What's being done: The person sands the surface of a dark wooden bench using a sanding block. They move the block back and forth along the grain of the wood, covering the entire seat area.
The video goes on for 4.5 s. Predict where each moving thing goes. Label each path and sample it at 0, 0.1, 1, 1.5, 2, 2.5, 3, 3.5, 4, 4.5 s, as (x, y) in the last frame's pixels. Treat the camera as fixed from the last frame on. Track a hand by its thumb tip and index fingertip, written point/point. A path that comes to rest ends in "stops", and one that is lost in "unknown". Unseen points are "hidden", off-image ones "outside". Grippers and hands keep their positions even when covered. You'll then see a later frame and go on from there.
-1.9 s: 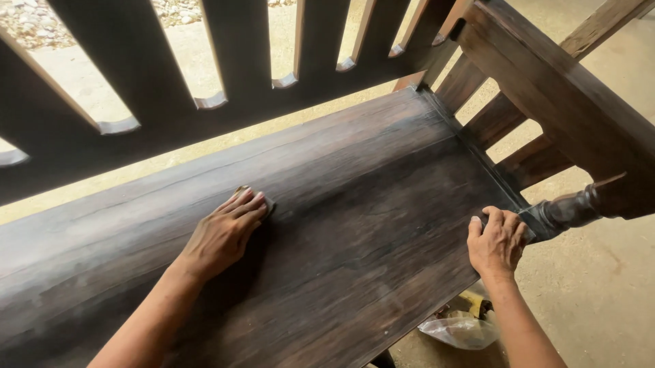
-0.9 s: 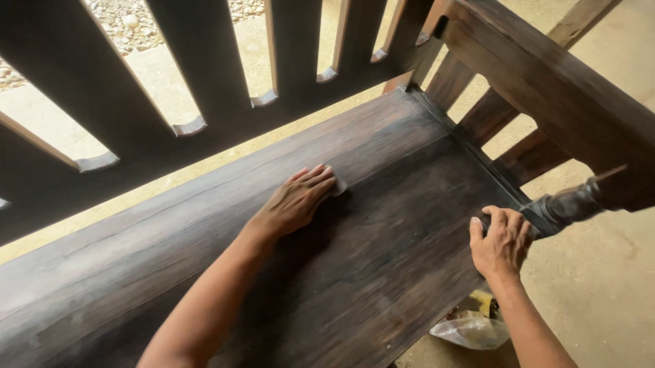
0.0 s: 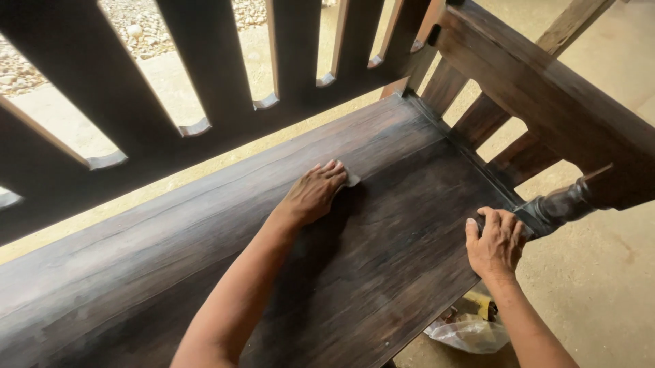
gray folded sandpaper: (349, 179) (334, 192) (291, 211) (355, 178) (353, 178) (344, 230) (401, 194) (397, 191) (355, 217) (449, 197)
left hand: (339, 188)/(344, 173) (324, 200)/(328, 184) (283, 221)/(288, 201) (340, 188)/(346, 173) (341, 189)/(347, 172) (335, 248)/(342, 219) (393, 205)/(393, 188) (389, 200)/(389, 187) (350, 230)/(352, 210) (437, 231)/(438, 199)
right hand: (469, 223)/(483, 213) (469, 223)/(483, 212) (468, 223)/(481, 212) (468, 220)/(481, 211) (470, 221)/(483, 211) (472, 221)/(485, 210) (472, 221)/(484, 210) (470, 221)/(482, 210) (470, 220)/(483, 208) (449, 208)/(434, 197)

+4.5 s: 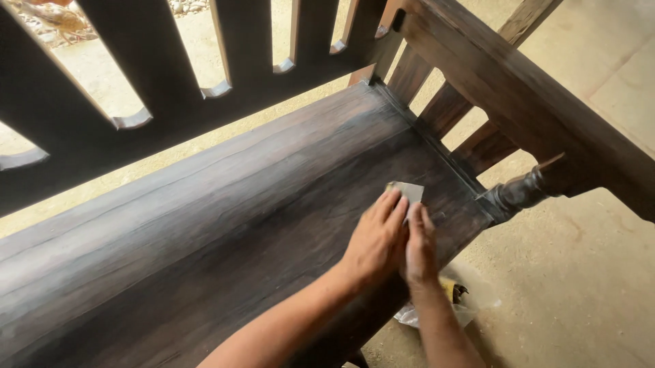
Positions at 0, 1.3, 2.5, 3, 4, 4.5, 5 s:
gray folded sandpaper: (407, 195) (328, 235) (277, 305) (339, 236) (348, 211) (313, 234) (401, 144)
left hand: (397, 229)/(397, 198) (146, 242)/(105, 221) (254, 286)/(272, 287) (146, 254)/(116, 245) (132, 244)/(92, 232) (131, 246)/(90, 229) (135, 241)/(96, 226)
right hand: (408, 207)/(395, 196) (304, 229)/(296, 210) (279, 286)/(278, 251) (294, 241)/(292, 218) (327, 202)/(323, 187) (316, 225)/(306, 205) (398, 152)/(398, 139)

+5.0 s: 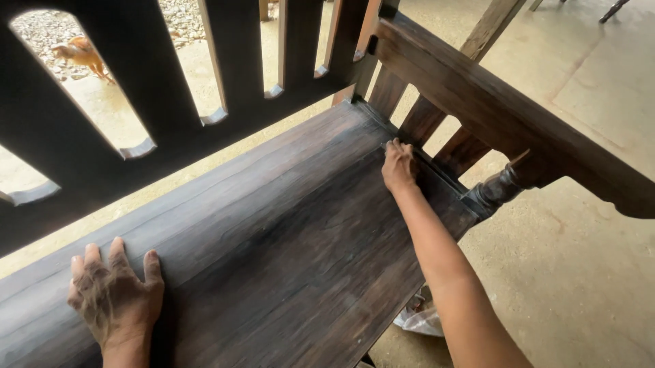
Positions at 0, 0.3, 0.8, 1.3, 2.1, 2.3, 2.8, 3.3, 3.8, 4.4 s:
gray folded sandpaper: (393, 149) (357, 201) (385, 165) (378, 178) (367, 182) (401, 148) (356, 208) (365, 216) (422, 166) (430, 179)
left hand: (154, 256)/(116, 245) (153, 260)/(115, 252) (155, 259)/(116, 248) (156, 262)/(116, 248) (154, 260)/(115, 254) (155, 260)/(117, 253) (149, 264)/(112, 259) (152, 265)/(115, 262) (151, 269)/(115, 266) (150, 271)/(113, 267)
right hand: (391, 157)/(389, 145) (353, 197)/(348, 184) (375, 168)/(374, 158) (384, 177)/(380, 167) (362, 182)/(357, 172) (397, 153)/(394, 142) (359, 203)/(352, 191) (363, 213)/(360, 199) (423, 172)/(418, 162) (428, 179)/(425, 173)

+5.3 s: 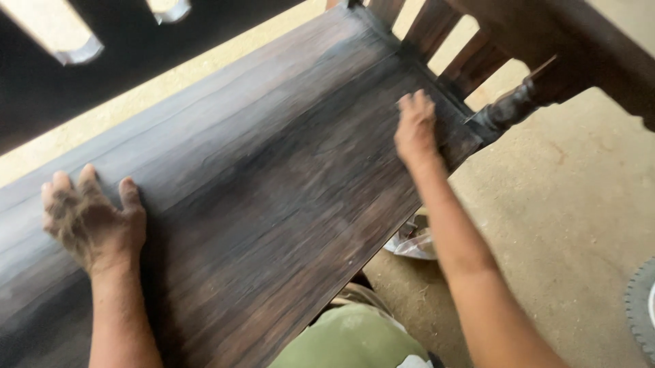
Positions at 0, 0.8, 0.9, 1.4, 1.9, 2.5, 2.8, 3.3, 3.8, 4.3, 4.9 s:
gray folded sandpaper: (409, 106) (324, 93) (307, 98) (344, 50) (359, 14) (354, 25) (359, 11) (361, 20) (293, 65) (328, 46) (350, 30)
left hand: (127, 187)/(91, 181) (130, 186)/(92, 180) (132, 187)/(91, 179) (125, 178)/(85, 172) (129, 175)/(85, 166) (133, 174)/(85, 160) (132, 174)/(84, 159) stops
right hand: (404, 114)/(398, 103) (327, 94)/(315, 83) (305, 97)/(291, 82) (335, 59)/(333, 40) (353, 17)/(349, 11) (348, 26)/(346, 22) (353, 16)/(348, 13) (362, 13)/(359, 15) (299, 68)/(292, 54) (327, 51)/(327, 51) (348, 32)/(345, 30)

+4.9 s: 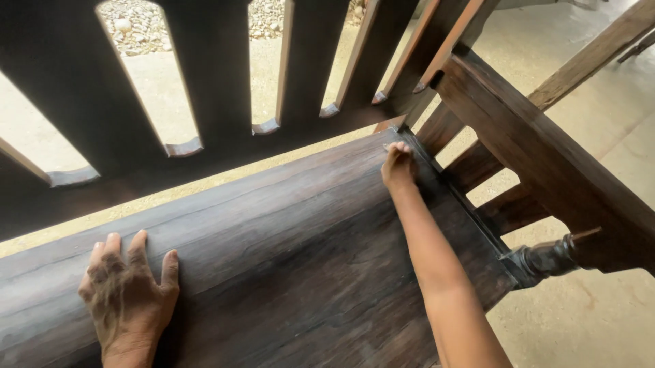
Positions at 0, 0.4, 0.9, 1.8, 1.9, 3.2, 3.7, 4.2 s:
gray folded sandpaper: (393, 150) (374, 155) (334, 188) (411, 162) (389, 175) (369, 161) (374, 162) (309, 192)
left hand: (177, 258)/(140, 234) (177, 254)/(142, 230) (177, 257)/(142, 235) (176, 252)/(140, 234) (176, 255)/(140, 234) (174, 267)/(135, 245) (174, 264)/(138, 244) (171, 266)/(134, 247)
right hand: (391, 151)/(388, 149) (372, 157)/(371, 157) (348, 187)/(344, 171) (408, 166)/(408, 157) (384, 181)/(385, 167) (362, 168)/(362, 167) (365, 161)/(362, 157) (315, 188)/(311, 188)

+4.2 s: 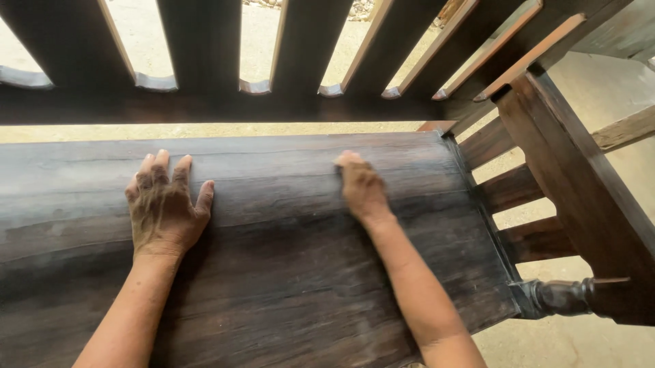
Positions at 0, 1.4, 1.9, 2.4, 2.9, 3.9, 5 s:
gray folded sandpaper: (348, 164) (384, 145) (367, 148) (367, 146) (405, 150) (329, 159) (237, 216)
left hand: (211, 186)/(184, 157) (211, 182)/(186, 151) (215, 180)/(189, 150) (220, 180)/(193, 150) (217, 180)/(190, 151) (206, 181)/(183, 159) outside
right hand: (355, 161)/(351, 160) (382, 142)/(376, 140) (367, 145)/(363, 135) (360, 139)/(356, 140) (394, 141)/(391, 141) (325, 154)/(323, 149) (247, 217)/(228, 207)

